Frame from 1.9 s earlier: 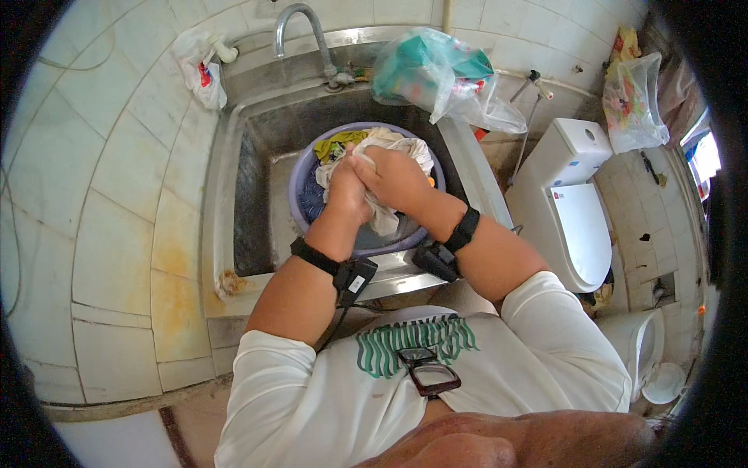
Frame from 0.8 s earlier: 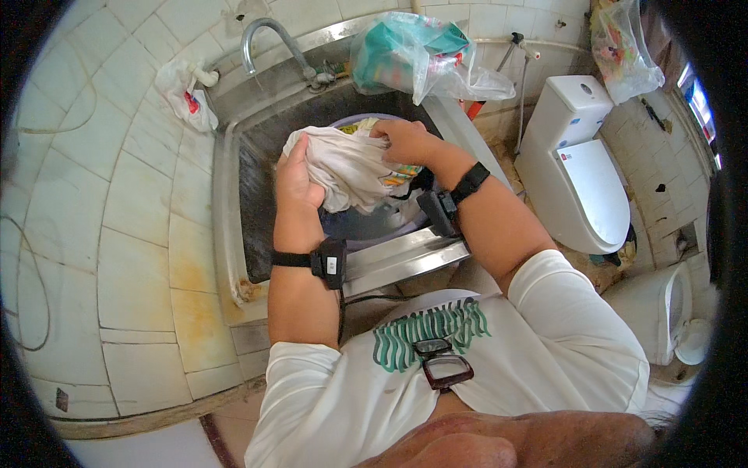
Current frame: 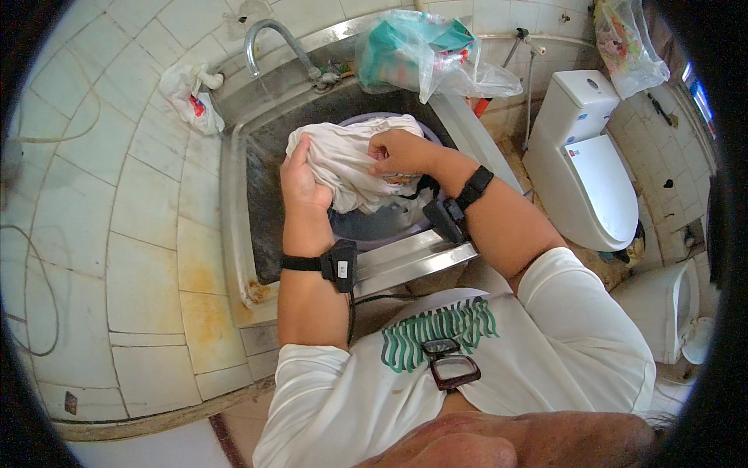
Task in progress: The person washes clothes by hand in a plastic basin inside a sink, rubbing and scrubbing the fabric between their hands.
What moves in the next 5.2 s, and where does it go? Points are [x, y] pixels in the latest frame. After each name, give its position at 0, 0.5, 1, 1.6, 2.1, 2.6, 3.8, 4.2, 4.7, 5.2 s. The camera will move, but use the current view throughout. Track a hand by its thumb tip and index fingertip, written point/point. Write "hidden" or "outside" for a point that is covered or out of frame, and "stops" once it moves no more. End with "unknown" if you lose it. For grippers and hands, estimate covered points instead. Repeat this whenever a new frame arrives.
white T-shirt with colorful print: [353, 164] [349, 132] [360, 162] [372, 168] [371, 167] [374, 163] [383, 176] stops
left hand: [306, 135]/[316, 130] [287, 130]/[286, 124] [318, 155]/[312, 150] [358, 213]/[368, 210] [363, 199]/[356, 183] [336, 132]/[354, 128] [351, 140]/[374, 135] [354, 140]/[379, 138] [355, 142]/[379, 139] [361, 138]/[382, 137]
right hand: [374, 173]/[378, 159] [384, 92]/[390, 83] [388, 173]/[378, 166] [404, 217]/[399, 210] [380, 170]/[382, 157] [370, 122]/[376, 127] [363, 134]/[375, 139] [360, 136]/[370, 138] [358, 136]/[371, 139] [365, 126]/[375, 137]

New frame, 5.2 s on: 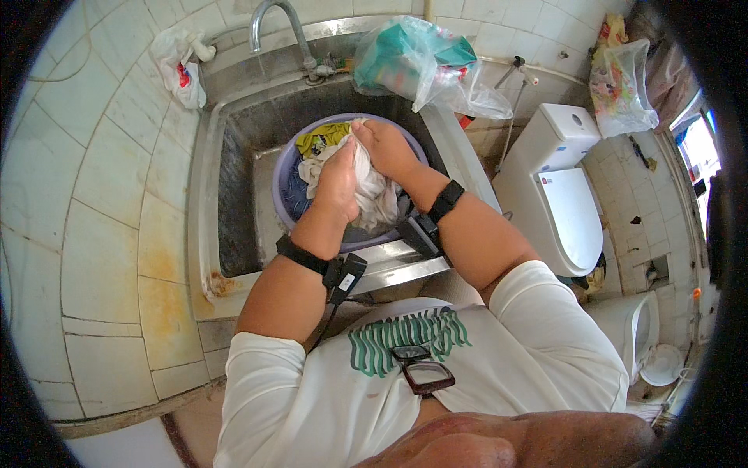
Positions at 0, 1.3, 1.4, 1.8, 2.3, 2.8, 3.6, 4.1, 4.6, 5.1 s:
white T-shirt with colorful print: [367, 181] [340, 150] [346, 153] [351, 170] [350, 180] [358, 178] [356, 177] [339, 186] [338, 193] [361, 166]
left hand: [350, 136]/[370, 139] [275, 137]/[274, 136] [290, 144]/[290, 141] [322, 180]/[328, 170] [332, 164]/[333, 160] [342, 185]/[336, 179] [326, 147]/[312, 138] [290, 143]/[272, 136] [285, 156]/[277, 136] [293, 147]/[292, 126]
right hand: [356, 125]/[362, 137] [385, 106]/[387, 96] [384, 110]/[383, 99] [394, 136]/[398, 128] [364, 151]/[362, 153] [376, 172]/[382, 156] [367, 145]/[365, 132] [375, 177]/[377, 168] [355, 168]/[364, 162] [392, 96]/[385, 96]

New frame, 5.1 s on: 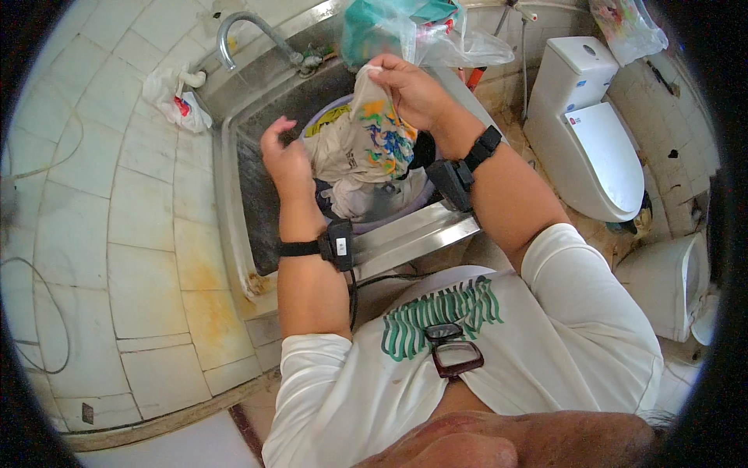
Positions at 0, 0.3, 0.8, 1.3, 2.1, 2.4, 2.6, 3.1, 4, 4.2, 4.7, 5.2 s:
white T-shirt with colorful print: [362, 146] [375, 150] [374, 174] [351, 138] [377, 141] [373, 141] [376, 142] [370, 152] [369, 136] [357, 131] [344, 135] [366, 147]
left hand: [298, 143]/[291, 125] [351, 161]/[338, 142] [333, 168]/[328, 162] [275, 134]/[273, 135] [356, 156]/[349, 122] [333, 138]/[323, 134] [346, 152]/[328, 144] [331, 145]/[321, 139] [325, 146]/[316, 142] [280, 140]/[280, 136] [245, 119]/[243, 119] [323, 119]/[312, 97]
right hand: [372, 71]/[367, 72] [366, 91]/[358, 92] [393, 149]/[399, 138] [383, 69]/[387, 69] [375, 62]/[373, 76] [383, 61]/[381, 75] [392, 50]/[389, 60] [358, 109]/[361, 85] [386, 57]/[377, 63] [381, 60]/[374, 65] [371, 85]/[375, 82] [355, 88]/[353, 94]

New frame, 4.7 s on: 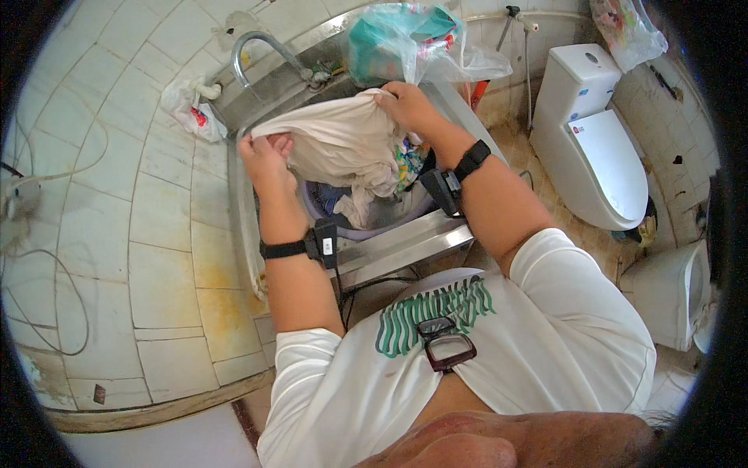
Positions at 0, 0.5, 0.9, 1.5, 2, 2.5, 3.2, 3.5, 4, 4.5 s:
white T-shirt with colorful print: [351, 146] [370, 159] [345, 150] [323, 118] [336, 115] [359, 141] [348, 153] [357, 156] [375, 163] [373, 161]
left hand: [259, 130]/[257, 130] [331, 132]/[321, 111] [298, 105]/[300, 97] [218, 114]/[221, 109] [234, 105]/[238, 99] [312, 118]/[308, 99] [311, 111]/[314, 102] [336, 138]/[333, 124] [356, 179]/[362, 153] [346, 171]/[341, 164]
right hand: [376, 100]/[381, 96] [360, 103]/[358, 109] [375, 141]/[353, 106] [382, 37]/[383, 44] [395, 16]/[391, 23] [363, 49]/[358, 54] [368, 127]/[369, 115] [374, 69]/[376, 78] [361, 82]/[369, 85] [393, 91]/[396, 84]

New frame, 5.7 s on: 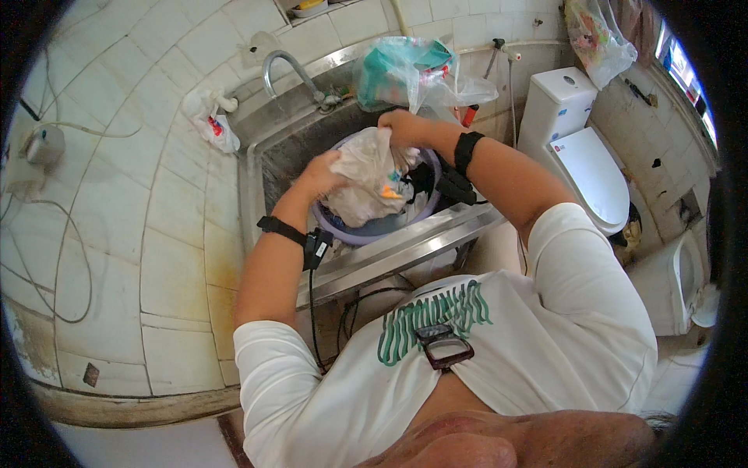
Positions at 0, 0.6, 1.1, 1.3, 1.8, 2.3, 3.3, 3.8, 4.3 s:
left hand: [348, 180]/[345, 164] [373, 237]/[388, 221] [375, 221]/[376, 216] [377, 221]/[372, 215] [341, 149]/[349, 146] [340, 160]/[350, 157] [354, 163]/[372, 159] [362, 156]/[376, 155] [337, 157]/[334, 156]
right hand: [385, 144]/[378, 134] [407, 216]/[399, 213] [410, 216]/[405, 213] [410, 210]/[405, 209] [377, 143]/[375, 141] [367, 149]/[364, 149] [359, 159]/[372, 158] [367, 147]/[378, 147] [368, 140]/[373, 144]

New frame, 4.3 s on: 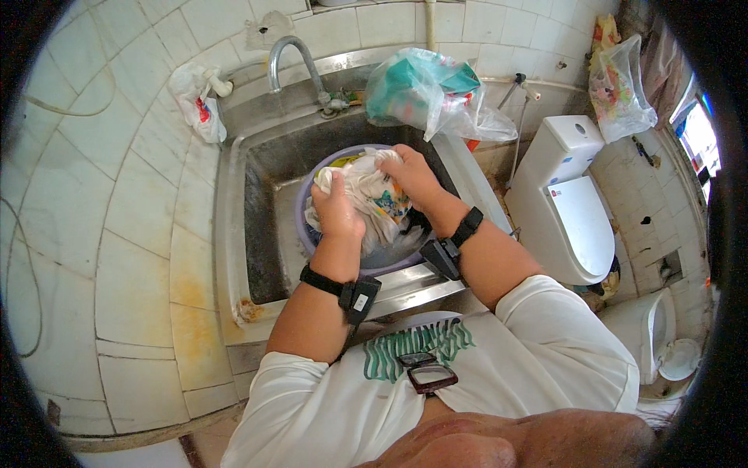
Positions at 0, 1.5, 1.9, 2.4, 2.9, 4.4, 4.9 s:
left hand: [338, 172]/[334, 169] [346, 178]/[365, 175] [351, 180]/[373, 178] [364, 178]/[375, 175] [363, 174]/[359, 168] [348, 168]/[350, 166] [346, 175]/[355, 173]
right hand: [377, 159]/[379, 164] [350, 193]/[359, 182] [351, 196]/[360, 190] [361, 180]/[370, 181] [371, 162]/[377, 165] [371, 168]/[364, 167] [358, 182]/[371, 185]

